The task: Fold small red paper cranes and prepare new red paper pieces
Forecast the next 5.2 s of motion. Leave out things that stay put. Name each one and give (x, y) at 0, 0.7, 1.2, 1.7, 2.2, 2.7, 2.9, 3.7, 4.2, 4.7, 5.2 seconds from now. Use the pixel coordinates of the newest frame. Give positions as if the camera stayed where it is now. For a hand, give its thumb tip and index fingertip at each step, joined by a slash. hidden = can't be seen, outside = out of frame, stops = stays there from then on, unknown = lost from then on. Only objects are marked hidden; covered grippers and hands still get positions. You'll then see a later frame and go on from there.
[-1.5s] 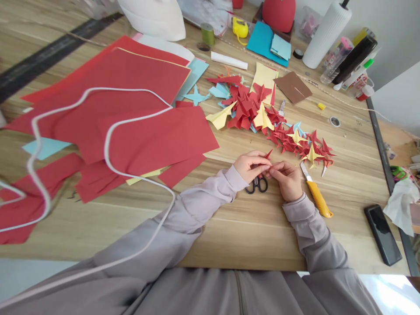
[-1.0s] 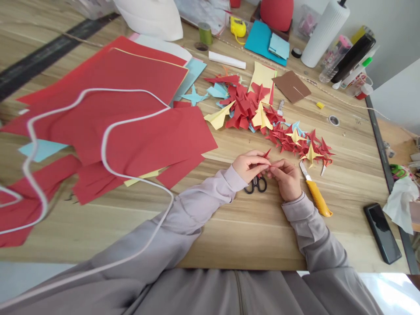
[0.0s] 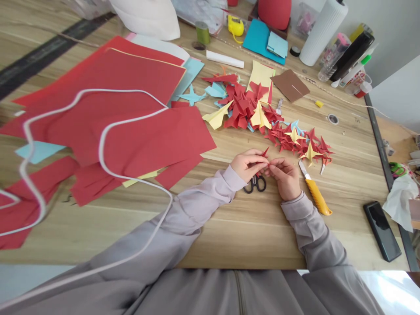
left hand: (267, 165)/(270, 164) (267, 164)/(270, 164) (267, 164)/(269, 164) (266, 164)/(269, 164) (265, 166)/(269, 164) (266, 164)/(268, 161) (268, 164)/(269, 161) (267, 163)/(257, 134) (268, 163)/(265, 156) (269, 165)/(266, 158) (271, 167)/(267, 160)
right hand: (270, 166)/(271, 164) (269, 166)/(270, 164) (268, 167)/(271, 161) (269, 167)/(269, 161) (268, 167)/(268, 162) (269, 167)/(271, 165) (268, 167)/(271, 164) (264, 170)/(266, 169) (263, 171)/(264, 170) (265, 170)/(268, 170) (266, 171)/(272, 167)

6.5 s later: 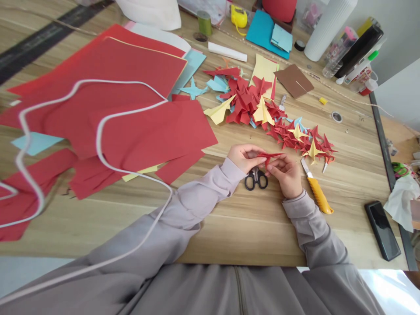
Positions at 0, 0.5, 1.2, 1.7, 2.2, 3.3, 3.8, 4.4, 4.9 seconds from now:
left hand: (270, 160)/(265, 153) (269, 157)/(264, 150) (269, 157)/(260, 151) (269, 160)/(262, 151) (269, 158)/(263, 145) (271, 162)/(269, 155) (271, 167)/(271, 160) (268, 163)/(272, 157) (267, 160)/(268, 158)
right hand: (267, 166)/(274, 160) (269, 165)/(270, 163) (266, 165)/(267, 167) (274, 161)/(273, 164) (271, 164)/(273, 165) (273, 162)/(273, 164) (274, 163)/(275, 164) (271, 165)/(276, 161) (274, 163)/(277, 163)

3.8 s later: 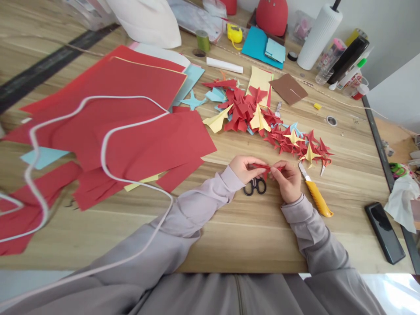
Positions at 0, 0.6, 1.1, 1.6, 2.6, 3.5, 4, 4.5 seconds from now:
small red origami piece: (266, 168) (267, 166) (268, 166) (268, 168) (321, 152) hidden hidden hidden
red paper sheet: (165, 144) (165, 144) (165, 144) (165, 144) (165, 144) (162, 141) (148, 142) (283, 185)
left hand: (269, 171)/(269, 165) (266, 168)/(269, 162) (265, 165)/(266, 163) (263, 166)/(266, 168) (259, 159)/(261, 159) (214, 152)/(209, 144) (184, 141)/(185, 136) (264, 233)/(274, 228)
right hand: (271, 168)/(272, 169) (269, 170)/(273, 166) (271, 168)/(275, 168) (272, 171)/(268, 170) (314, 155)/(313, 156) (297, 166)/(298, 181) (264, 187)/(255, 180) unknown

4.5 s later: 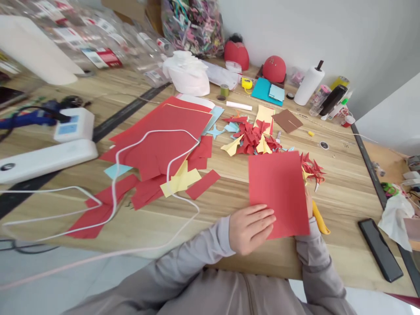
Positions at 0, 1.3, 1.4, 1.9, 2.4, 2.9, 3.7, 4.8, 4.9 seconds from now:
red paper sheet: (278, 194) (263, 192) (262, 191) (264, 188) (262, 181) (260, 185) (261, 187) stops
left hand: (264, 231)/(272, 228) (246, 196)/(252, 195) (246, 196)/(253, 194) (246, 198)/(244, 173) (244, 192)/(244, 173) (253, 202)/(256, 188) (253, 202)/(251, 187) (251, 200)/(251, 188) (251, 200)/(251, 187)

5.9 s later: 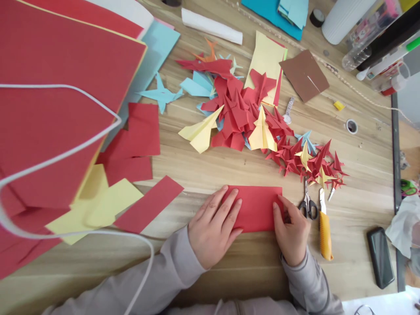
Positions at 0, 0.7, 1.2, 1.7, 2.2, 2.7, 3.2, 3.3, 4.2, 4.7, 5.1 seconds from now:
red paper sheet: (254, 209) (254, 208) (256, 208) (255, 207) (262, 203) (255, 203) stops
left hand: (240, 224)/(242, 202) (242, 225)/(243, 202) (245, 226)/(244, 201) (243, 211)/(243, 201) (262, 211)/(255, 186) (253, 217)/(252, 191) (240, 217)/(241, 191) (235, 216)/(236, 189) (253, 256)/(261, 215) (267, 249)/(268, 214) (269, 254)/(274, 220)
right hand: (277, 206)/(279, 197) (266, 213)/(273, 197) (267, 212)/(273, 198) (272, 209)/(275, 197) (270, 212)/(276, 193) (265, 216)/(277, 193) (266, 215)/(277, 193) (266, 216)/(278, 193) (271, 213)/(277, 194) (275, 213)/(276, 193) (282, 212)/(276, 192)

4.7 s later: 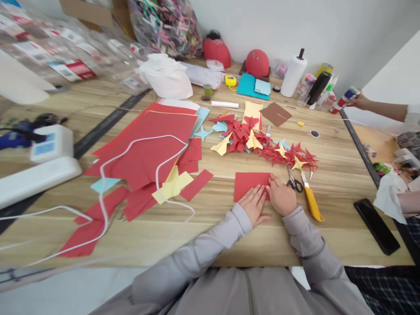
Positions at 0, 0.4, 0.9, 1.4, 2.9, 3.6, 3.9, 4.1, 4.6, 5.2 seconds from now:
left hand: (269, 219)/(266, 194) (271, 221)/(271, 197) (273, 220)/(274, 202) (245, 194)/(247, 192) (242, 183)/(246, 175) (251, 205)/(251, 198) (249, 205)/(251, 197) (248, 195)/(249, 184) (250, 205)/(252, 194) (250, 217)/(252, 210)
right hand: (268, 187)/(269, 179) (275, 190)/(269, 179) (277, 190)/(270, 179) (260, 210)/(264, 206) (241, 200)/(244, 185) (247, 188)/(245, 173) (249, 182)/(245, 170) (249, 182)/(245, 170) (250, 181)/(247, 167) (251, 188)/(246, 174)

